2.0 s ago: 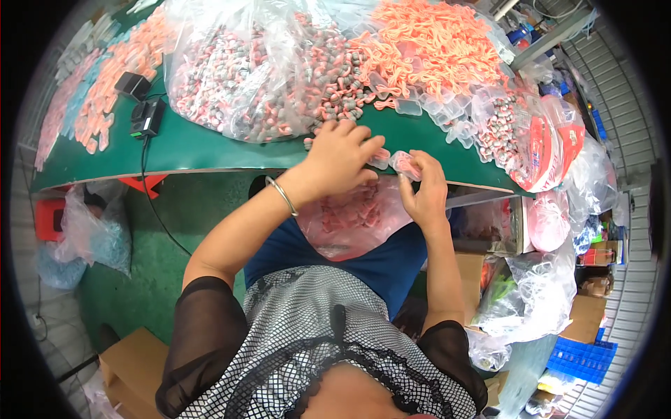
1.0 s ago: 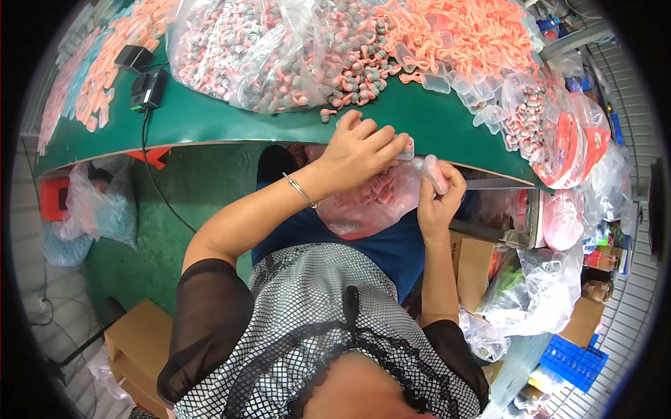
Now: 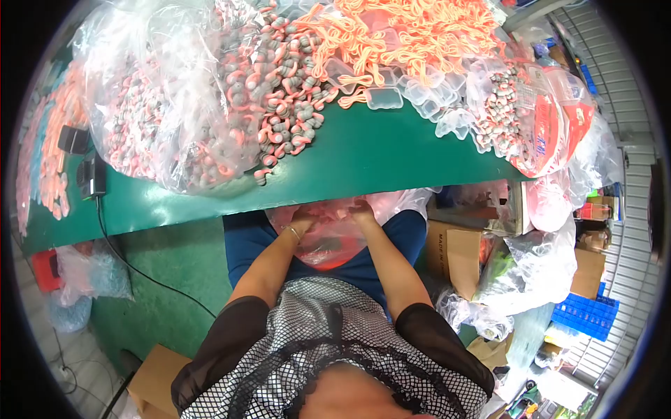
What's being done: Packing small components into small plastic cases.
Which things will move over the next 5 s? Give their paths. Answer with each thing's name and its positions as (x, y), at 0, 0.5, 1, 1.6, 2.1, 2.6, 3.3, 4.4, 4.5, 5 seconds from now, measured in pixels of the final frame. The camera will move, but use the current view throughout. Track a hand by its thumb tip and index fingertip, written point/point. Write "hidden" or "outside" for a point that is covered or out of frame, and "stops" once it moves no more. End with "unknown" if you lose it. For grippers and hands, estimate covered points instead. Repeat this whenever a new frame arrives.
small clear plastic case: (454, 124) (441, 110) (398, 128) (392, 149) (392, 149) (395, 147) (388, 146) (354, 151) stops
coiled orange cord: (352, 98) (352, 98) (352, 98) (352, 98) (352, 98) (352, 98) (352, 98) (361, 158) (352, 161) (354, 160)
pink and grey nose clip: hidden hidden hidden hidden (368, 141) (395, 157) (384, 157) hidden hidden hidden
left hand: (323, 218)/(318, 207) (342, 231)/(346, 221) (324, 129)/(324, 117) (327, 113)/(329, 111) (361, 141)/(372, 134) (388, 160)/(386, 153) (380, 168)/(379, 144) (348, 176)/(344, 147) stops
right hand: (347, 208)/(352, 203) (440, 133)/(452, 125) (399, 167)/(400, 158) (464, 129)/(464, 123) (453, 107)/(458, 109) (408, 163)/(408, 154) (400, 159)/(395, 154) (378, 153)/(376, 152) (371, 156)/(369, 153) (380, 145)/(376, 125)

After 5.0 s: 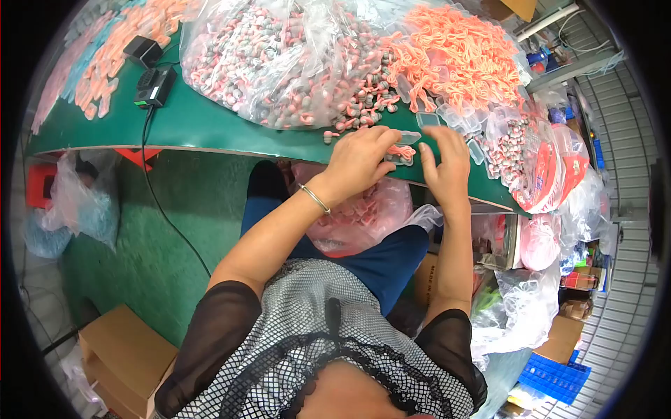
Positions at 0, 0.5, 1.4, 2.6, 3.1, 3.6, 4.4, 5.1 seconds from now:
small clear plastic case: (402, 148) (402, 151) (401, 162) stops
small clear plastic case: (428, 120) (428, 120) (426, 142) (427, 157) stops
pink and grey nose clip: hidden hidden hidden hidden hidden (409, 123) (424, 164) (426, 165)
left hand: (392, 166)/(397, 136) (394, 161)/(393, 145) (394, 171)/(396, 154) (390, 107)/(389, 105) (392, 117)/(396, 115) (403, 120)/(406, 121) (414, 169)/(417, 157) (415, 164)/(413, 155)
right hand: (421, 146)/(423, 130) (407, 161)/(412, 145) (418, 158)/(430, 142) (448, 162)/(450, 155) (489, 154)/(490, 151) (479, 141)/(485, 147) (430, 168)/(434, 165) (443, 141)/(443, 137)

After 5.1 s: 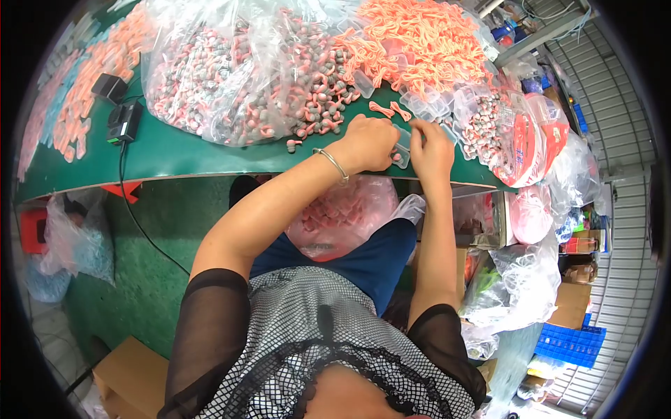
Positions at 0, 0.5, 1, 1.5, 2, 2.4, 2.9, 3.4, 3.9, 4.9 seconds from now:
small clear plastic case: (402, 149) (400, 148) (401, 148) (402, 151) (408, 148) (384, 151) (357, 212) hidden hidden hidden
coiled orange cord: (401, 111) (408, 129) (400, 152) (399, 154) hidden hidden hidden hidden hidden hidden
left hand: (386, 158)/(383, 149) (389, 157)/(388, 139) (385, 157)/(391, 141) (390, 158)/(391, 137) (392, 149)/(393, 139) (375, 170)/(388, 138) (351, 220)/(352, 210) (336, 219)/(335, 217) (349, 140)/(351, 129) (351, 146)/(356, 139)
right hand: (411, 130)/(410, 126) (412, 137)/(415, 132) (412, 149)/(410, 140) (410, 154)/(415, 142) (406, 154)/(409, 139) (390, 161)/(392, 145) (424, 150)/(426, 141) (414, 114)/(423, 98) (418, 108)/(427, 96) (400, 135)/(411, 112)

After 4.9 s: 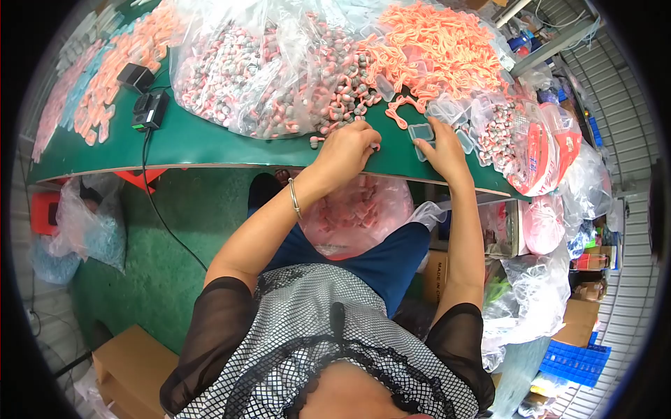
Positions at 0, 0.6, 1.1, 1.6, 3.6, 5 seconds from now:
small clear plastic case: (423, 140) (410, 155) (406, 155) (406, 155) (392, 152) (398, 161)
coiled orange cord: (396, 118) (396, 118) (396, 118) (396, 118) (401, 137) (389, 164)
pink and grey nose clip: (374, 146) (383, 142) (387, 146) (400, 159) (392, 159) hidden
left hand: (371, 147)/(375, 140) (380, 144)/(382, 139) (381, 147)/(382, 140) (398, 158)/(399, 152) (383, 173)/(386, 148) (389, 169)/(395, 148)
right hand: (418, 139)/(429, 118) (419, 172)/(418, 164) (480, 151)/(480, 146) (484, 153)/(485, 152) (409, 143)/(412, 138) (401, 170)/(409, 157)

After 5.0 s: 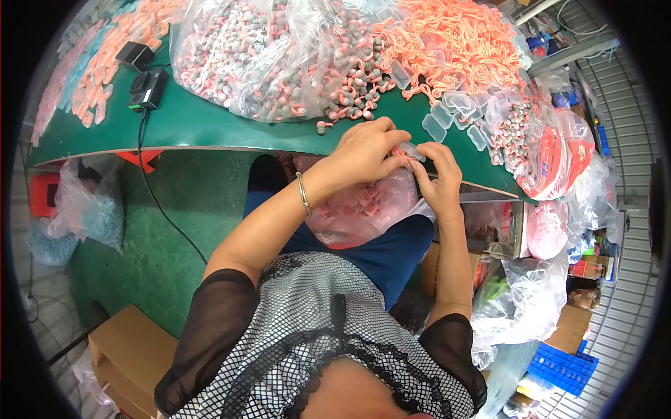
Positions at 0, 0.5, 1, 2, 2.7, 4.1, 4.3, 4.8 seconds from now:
small clear plastic case: (437, 122) (437, 122) (437, 122) (431, 117) (419, 142) (419, 142) (420, 144) (414, 138)
pink and grey earplugs: hidden hidden hidden hidden hidden (413, 122) (413, 122) (425, 140)
left hand: (399, 160)/(407, 139) (399, 155)/(404, 141) (399, 160)/(405, 142) (364, 207)/(368, 200) (368, 122)/(370, 118) (404, 144)/(411, 141) (405, 146)/(411, 144) (408, 155)/(414, 134)
right hand: (412, 162)/(421, 150) (415, 162)/(419, 152) (411, 167)/(416, 150) (425, 136)/(444, 103) (438, 153)/(444, 145) (447, 139)/(449, 126) (425, 127)/(426, 113) (427, 142)/(432, 138)

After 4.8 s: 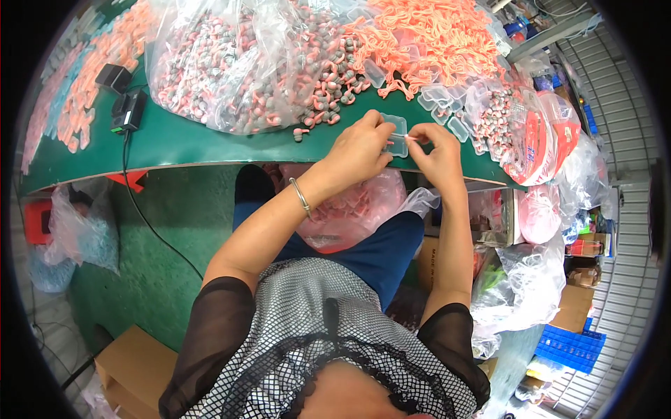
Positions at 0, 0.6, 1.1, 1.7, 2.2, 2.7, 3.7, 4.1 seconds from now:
small clear plastic case: (394, 136) (393, 137) (390, 138) (390, 139) (392, 144) (391, 147) (393, 155) (390, 154)
coiled orange cord: (404, 89) (402, 87) (392, 146) (388, 149) (389, 153) (392, 152) hidden hidden
coiled orange cord: (389, 89) (390, 90) (377, 105) stops
left hand: (389, 154)/(393, 132) (383, 157)/(386, 134) (382, 158)/(384, 130) (383, 159)/(385, 132) (384, 162)/(384, 117) (384, 156)/(384, 134) (384, 163)/(390, 146) (382, 159)/(382, 146)
right hand: (408, 139)/(413, 135) (411, 93)/(412, 88) (403, 150)/(405, 145) (403, 133)/(404, 120) (401, 144)/(408, 130) (395, 158)/(406, 144) (395, 163)/(401, 147) (390, 162)/(396, 146)

